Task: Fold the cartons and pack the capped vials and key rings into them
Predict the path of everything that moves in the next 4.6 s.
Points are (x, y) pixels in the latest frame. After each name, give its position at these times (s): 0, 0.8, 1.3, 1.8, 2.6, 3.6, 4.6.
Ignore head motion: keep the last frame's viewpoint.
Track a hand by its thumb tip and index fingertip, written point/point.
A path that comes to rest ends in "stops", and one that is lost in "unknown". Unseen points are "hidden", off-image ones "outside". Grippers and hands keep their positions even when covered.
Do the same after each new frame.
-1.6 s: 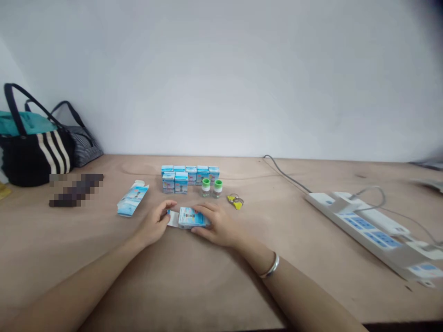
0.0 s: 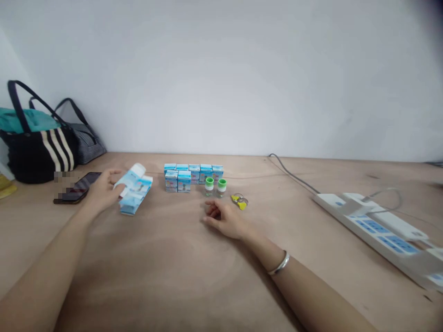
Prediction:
blue and white carton: (130, 179) (137, 187) (142, 193) stops
blue and white carton: (184, 181) (184, 181) (188, 186) (193, 220) (195, 228) (186, 223) (184, 224)
green-capped vial: hidden hidden hidden hidden (197, 224) (202, 219) (215, 194)
left hand: (123, 184)/(120, 173) (168, 187)/(168, 170) (187, 189)/(191, 180) (192, 226)/(184, 198) (196, 238)/(191, 206) (191, 229)/(190, 209) (185, 226)/(185, 212)
right hand: (205, 218)/(205, 205) (204, 222)/(204, 213) (205, 223)/(203, 216) (196, 223)/(197, 207) (201, 214)/(194, 211) (205, 221)/(208, 223) (206, 229)/(214, 219)

